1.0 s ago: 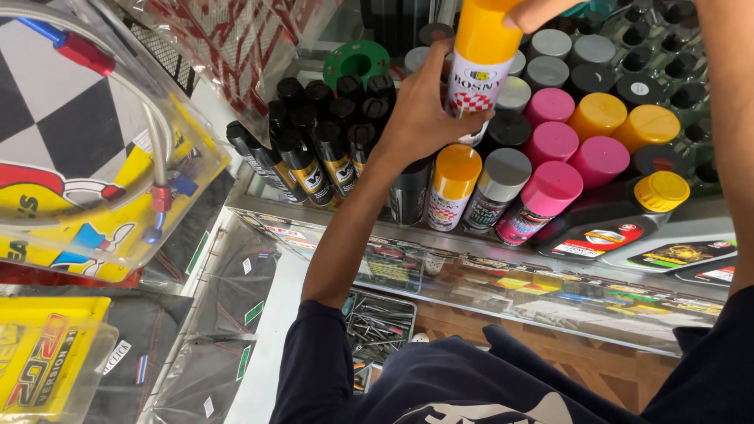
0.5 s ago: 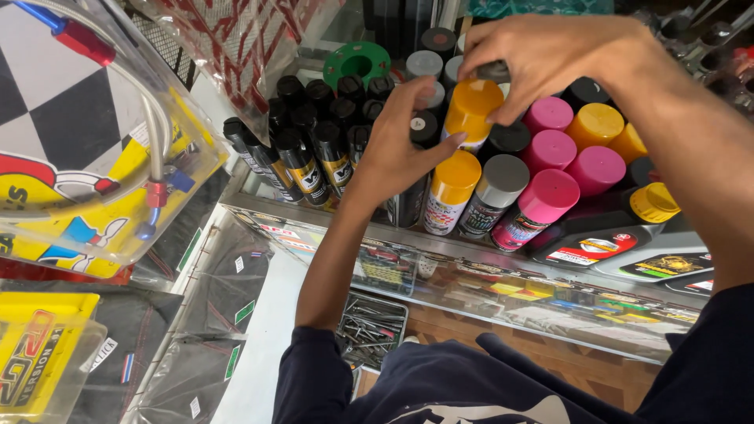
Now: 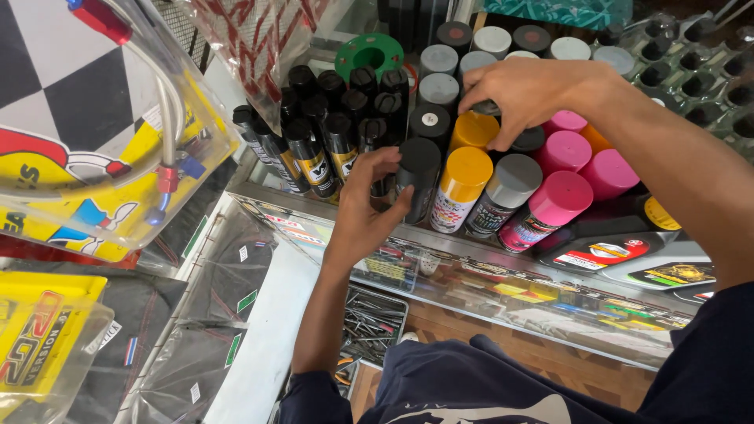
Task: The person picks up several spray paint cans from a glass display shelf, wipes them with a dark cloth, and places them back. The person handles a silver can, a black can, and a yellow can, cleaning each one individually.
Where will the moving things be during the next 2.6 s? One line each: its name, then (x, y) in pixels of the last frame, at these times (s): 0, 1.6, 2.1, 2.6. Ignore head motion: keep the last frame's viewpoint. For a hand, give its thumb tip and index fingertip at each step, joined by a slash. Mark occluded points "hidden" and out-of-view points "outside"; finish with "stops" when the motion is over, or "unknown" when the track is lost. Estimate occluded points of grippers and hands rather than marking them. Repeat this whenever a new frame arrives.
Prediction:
black spray can with colorful label: (484, 108) (480, 70) (512, 102) (576, 167)
left hand: (409, 194)/(396, 151) (454, 244)/(446, 217) (465, 207)/(453, 172) (566, 243)/(548, 152)
right hand: (498, 147)/(466, 111) (503, 86)/(470, 43) unknown

